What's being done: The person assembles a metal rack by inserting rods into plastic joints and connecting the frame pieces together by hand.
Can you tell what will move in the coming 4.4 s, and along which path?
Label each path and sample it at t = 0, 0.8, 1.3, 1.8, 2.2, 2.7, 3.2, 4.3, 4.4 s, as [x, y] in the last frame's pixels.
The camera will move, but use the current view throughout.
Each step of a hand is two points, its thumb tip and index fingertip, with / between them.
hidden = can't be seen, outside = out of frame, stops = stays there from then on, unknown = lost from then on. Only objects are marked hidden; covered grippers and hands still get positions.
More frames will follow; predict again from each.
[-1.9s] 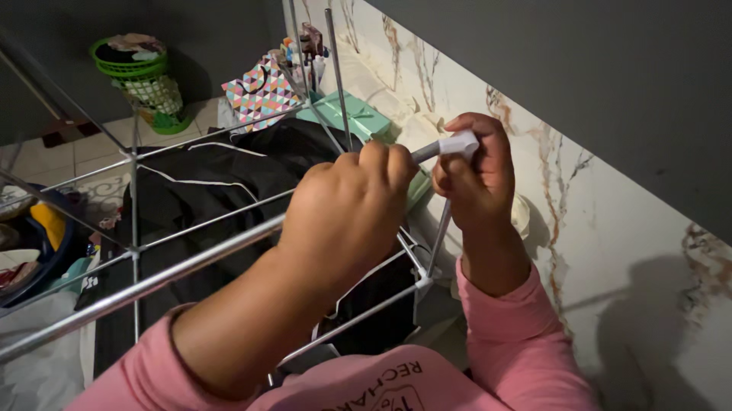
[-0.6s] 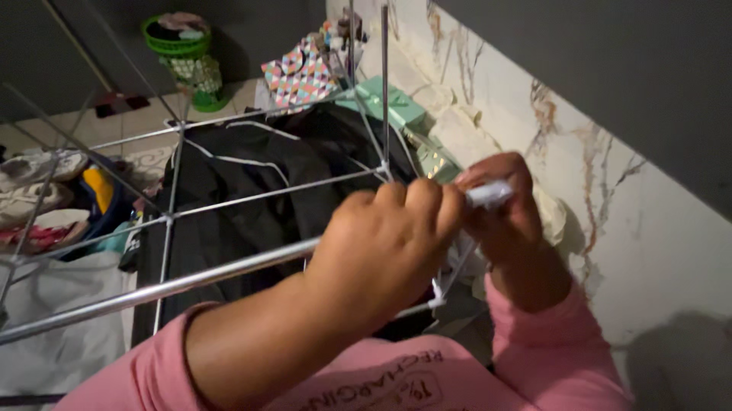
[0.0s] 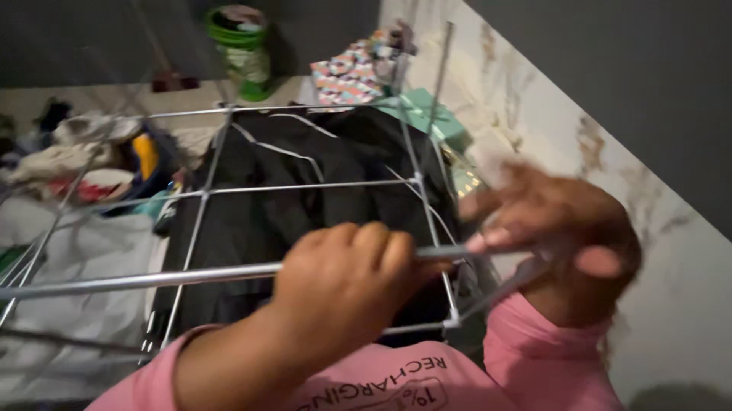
metal rack frame with white joints: [206, 192] [186, 177] [183, 186] [183, 186] [159, 176] [168, 182] [142, 167] [200, 131] [214, 147]
left hand: [442, 271]/[391, 261] [459, 240]/[424, 225] [296, 273]/[262, 275] [31, 392]/outside outside outside outside [154, 288]/[142, 271] [165, 289]/[153, 274]
right hand: [598, 263]/[499, 234] [531, 257]/[536, 208] [525, 245]/[511, 214] unknown

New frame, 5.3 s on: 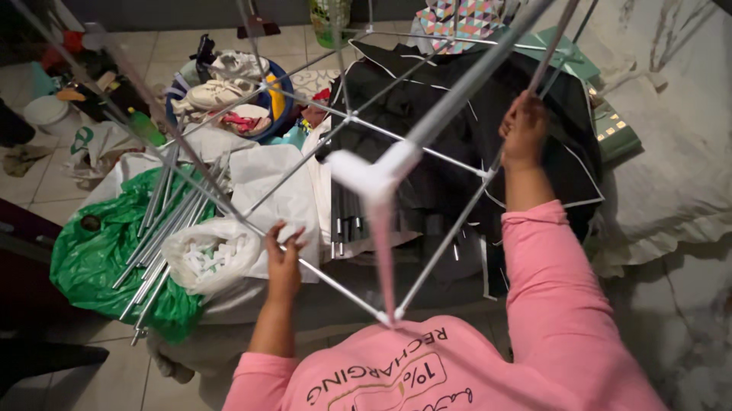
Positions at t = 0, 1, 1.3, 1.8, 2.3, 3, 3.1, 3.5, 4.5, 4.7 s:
silver metal rod: hidden hidden hidden hidden hidden hidden hidden hidden [144, 203] [121, 199]
left hand: [292, 239]/[280, 222] [294, 236]/[282, 223] [325, 244]/[310, 234] [312, 261]/[314, 245] [207, 280]/[217, 279] [195, 277]/[201, 277] [176, 267]/[178, 266] [126, 232]/[124, 223] [142, 220]/[144, 216] [115, 222]/[112, 226]
right hand: [528, 96]/[518, 108] [519, 84]/[508, 96] [484, 108]/[513, 84] [520, 211]/[509, 212] [403, 330]/[405, 323] [298, 231]/[288, 236] [285, 227]/[276, 233] [257, 225]/[254, 228] [240, 229]/[242, 228] [248, 232]/[250, 230]

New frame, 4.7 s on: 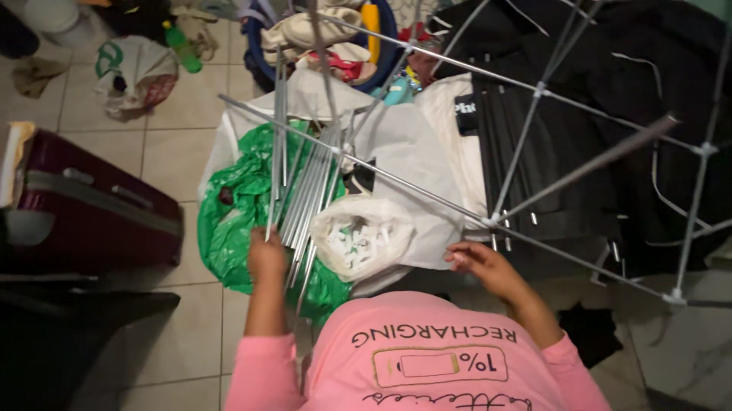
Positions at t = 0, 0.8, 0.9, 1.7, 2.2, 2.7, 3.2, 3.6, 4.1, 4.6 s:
silver metal rod: [272, 200] [516, 256] [597, 294] outside outside outside [384, 310] [316, 322] [308, 297] [314, 288]
left hand: [274, 229]/[265, 231] [384, 268]/[377, 258] [442, 277]/[437, 259] outside outside outside [391, 305]/[389, 285] [331, 277]/[328, 267] [330, 257]/[325, 253] [345, 257]/[347, 249]
right hand: [460, 257]/[450, 250] [628, 323]/[663, 254] [699, 328]/[687, 257] outside outside outside [612, 280]/[605, 257] [477, 278]/[463, 264] [448, 274]/[441, 263] [450, 273]/[444, 264]

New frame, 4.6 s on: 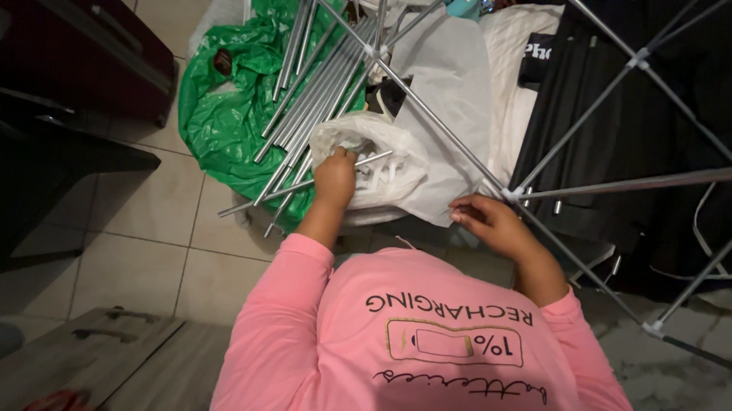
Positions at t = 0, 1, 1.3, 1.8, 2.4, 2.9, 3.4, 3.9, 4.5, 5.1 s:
silver metal rod: [305, 184] [306, 214] [307, 216] [307, 217] [305, 216] [305, 214] [296, 212] [288, 206] stops
left hand: [349, 165]/[354, 157] [349, 195]/[350, 178] [346, 195]/[346, 180] [349, 200]/[346, 180] [350, 201]/[345, 179] [345, 196]/[343, 177] [330, 189]/[324, 167] [331, 180]/[318, 159] [326, 184]/[317, 157] [327, 185]/[317, 156]
right hand: [456, 220]/[452, 210] [390, 209]/[382, 198] [383, 200]/[380, 192] [395, 185]/[398, 176] [395, 185]/[401, 162] [412, 171]/[412, 158] [392, 193]/[390, 182] [375, 181]/[367, 159] [386, 162]/[377, 147] [366, 174]/[363, 150]

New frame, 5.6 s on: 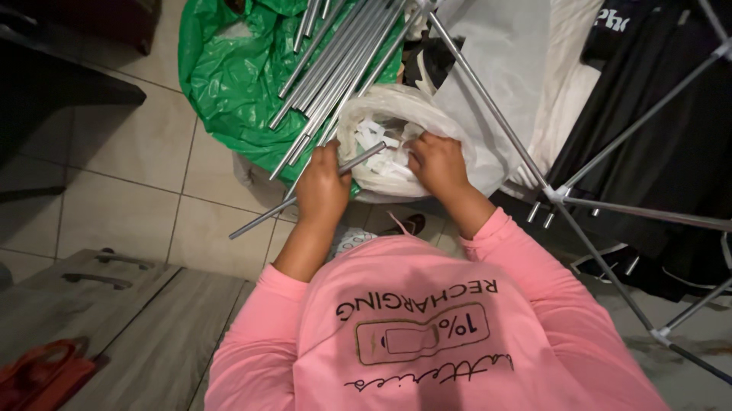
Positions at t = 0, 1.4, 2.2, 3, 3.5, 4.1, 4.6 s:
silver metal rod: [307, 192] [496, 231] outside outside outside outside outside
white plastic connector: [407, 146] [548, 235] outside outside outside outside outside
left hand: [345, 172]/[337, 142] [527, 258]/[561, 229] outside outside outside outside outside
right hand: [408, 158]/[407, 143] [551, 242]/[562, 222] [696, 284]/[693, 256] [695, 277]/[691, 249] [696, 268]/[701, 242] [722, 226]/[690, 214] [685, 214]/[659, 205]

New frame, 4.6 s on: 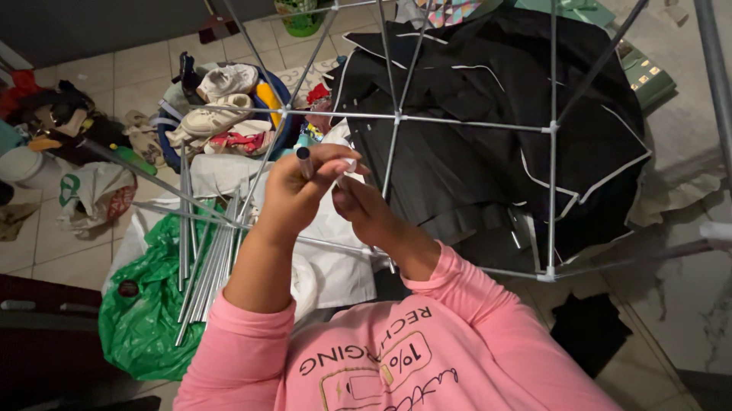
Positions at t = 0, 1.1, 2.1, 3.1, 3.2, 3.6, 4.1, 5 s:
silver metal rod: [305, 177] [292, 165] [296, 168] [286, 187] [299, 199] [306, 185] [297, 166] [307, 180]
white plastic connector: [348, 167] [329, 141] [338, 169] [328, 171] [327, 169] [335, 165] stops
left hand: [341, 165]/[351, 161] [311, 138]/[333, 135] [326, 174]/[346, 145] [335, 177]/[312, 157] [345, 186]/[316, 157] [326, 190]/[333, 156] [324, 172]/[338, 151] [345, 182]/[350, 155]

